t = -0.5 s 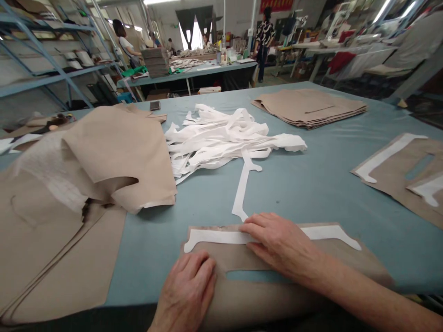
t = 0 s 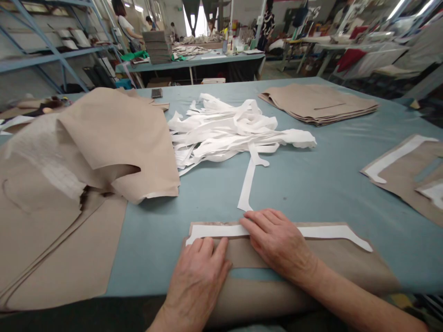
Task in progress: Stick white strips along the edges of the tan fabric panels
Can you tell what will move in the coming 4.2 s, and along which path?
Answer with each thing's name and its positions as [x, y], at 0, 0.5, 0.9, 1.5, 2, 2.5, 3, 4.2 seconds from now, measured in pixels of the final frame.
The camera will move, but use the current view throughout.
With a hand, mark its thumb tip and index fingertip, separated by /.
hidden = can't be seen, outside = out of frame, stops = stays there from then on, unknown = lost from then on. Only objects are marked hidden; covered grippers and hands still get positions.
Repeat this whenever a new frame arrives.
tan fabric panel with handle slot: [284, 284] [282, 284] [270, 278] [267, 276] [271, 277] [273, 279] [277, 272] [277, 264]
left hand: [221, 259]/[227, 241] [225, 258]/[223, 238] [221, 263]/[220, 241] [216, 265]/[214, 243] [214, 264]/[212, 243] [217, 261]/[218, 243] [221, 248]/[219, 230] [220, 251]/[218, 230]
right hand: [249, 228]/[241, 226] [244, 227]/[236, 226] [241, 233]/[231, 218] [237, 226]/[228, 217] [237, 224]/[228, 217] [235, 225]/[227, 217] [244, 229]/[236, 209] [267, 222]/[259, 208]

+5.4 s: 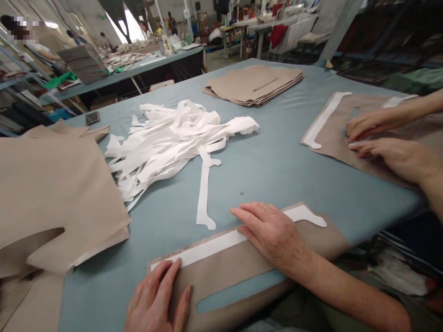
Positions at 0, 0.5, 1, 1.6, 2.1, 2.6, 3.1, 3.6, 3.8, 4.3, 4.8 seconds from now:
tan fabric panel with handle slot: [239, 272] [247, 264] [259, 268] [265, 268] [271, 262] [280, 257] [284, 257] [298, 256] [295, 257] [298, 254] [278, 267]
white shaped strip: [235, 238] [240, 238] [251, 236] [257, 233] [261, 231] [267, 230] [270, 231] [278, 227] [278, 227] [274, 228] [248, 244]
right hand: [245, 221]/[234, 211] [272, 271]/[264, 242] [282, 267]/[272, 245] [287, 267]/[272, 249] [299, 265]/[287, 242] [312, 257]/[308, 230] [326, 252]/[324, 230] [326, 253]/[322, 229] [312, 262]/[310, 229] [321, 249]/[320, 222] [325, 257]/[322, 228]

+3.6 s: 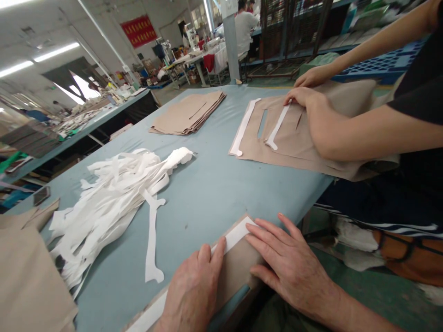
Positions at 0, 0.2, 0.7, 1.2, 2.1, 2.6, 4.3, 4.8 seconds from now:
tan fabric panel with handle slot: [234, 275] [230, 279] [235, 274] [224, 289] [220, 290] [220, 286] hidden [158, 229]
white shaped strip: [215, 251] [214, 251] [210, 254] [187, 284] [179, 292] [178, 291] hidden [3, 199]
left hand: [202, 270]/[221, 241] [204, 266]/[223, 238] [201, 273]/[221, 244] outside/[182, 301] outside outside unknown
right hand: [252, 262]/[243, 239] [241, 277]/[232, 244] [246, 260]/[241, 232] [255, 264]/[245, 237] [224, 245]/[224, 242] [225, 242]/[224, 238] unknown

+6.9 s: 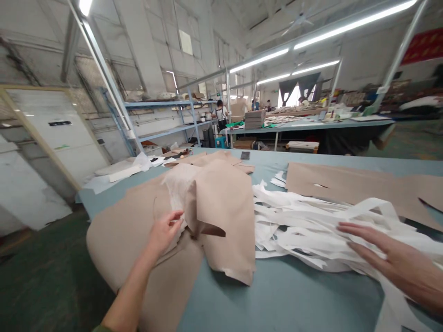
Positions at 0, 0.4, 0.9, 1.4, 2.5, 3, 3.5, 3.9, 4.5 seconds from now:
tan fabric panel with handle slot: [128, 235] [128, 235] [128, 235] [119, 233] [113, 223] [72, 247] outside outside hidden
left hand: [184, 219]/[187, 214] [202, 254]/[205, 232] [157, 256]/[159, 243] [155, 251]/[161, 251] [142, 223]/[145, 226] unknown

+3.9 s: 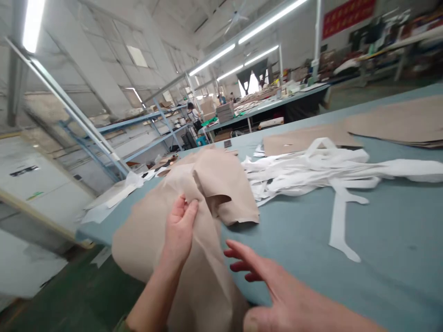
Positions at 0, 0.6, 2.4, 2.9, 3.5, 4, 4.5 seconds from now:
tan fabric panel with handle slot: [201, 267] [409, 325] [420, 330] [412, 323] stops
white shaped strip: [338, 214] [338, 214] [338, 214] [334, 215] [392, 138] outside hidden
left hand: [198, 201]/[195, 192] [354, 319]/[358, 282] unknown
right hand: [238, 322]/[226, 243] outside outside [331, 219]/[329, 216] [359, 151]/[359, 148] outside unknown

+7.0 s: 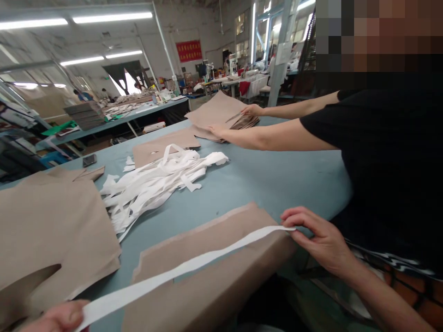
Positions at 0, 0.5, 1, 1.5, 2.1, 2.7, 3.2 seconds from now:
white shaped strip: [190, 265] [208, 246] [197, 263] [155, 276] [153, 264] [152, 262] [140, 263]
right hand: [290, 227]/[287, 231] [279, 229]/[273, 231] unknown

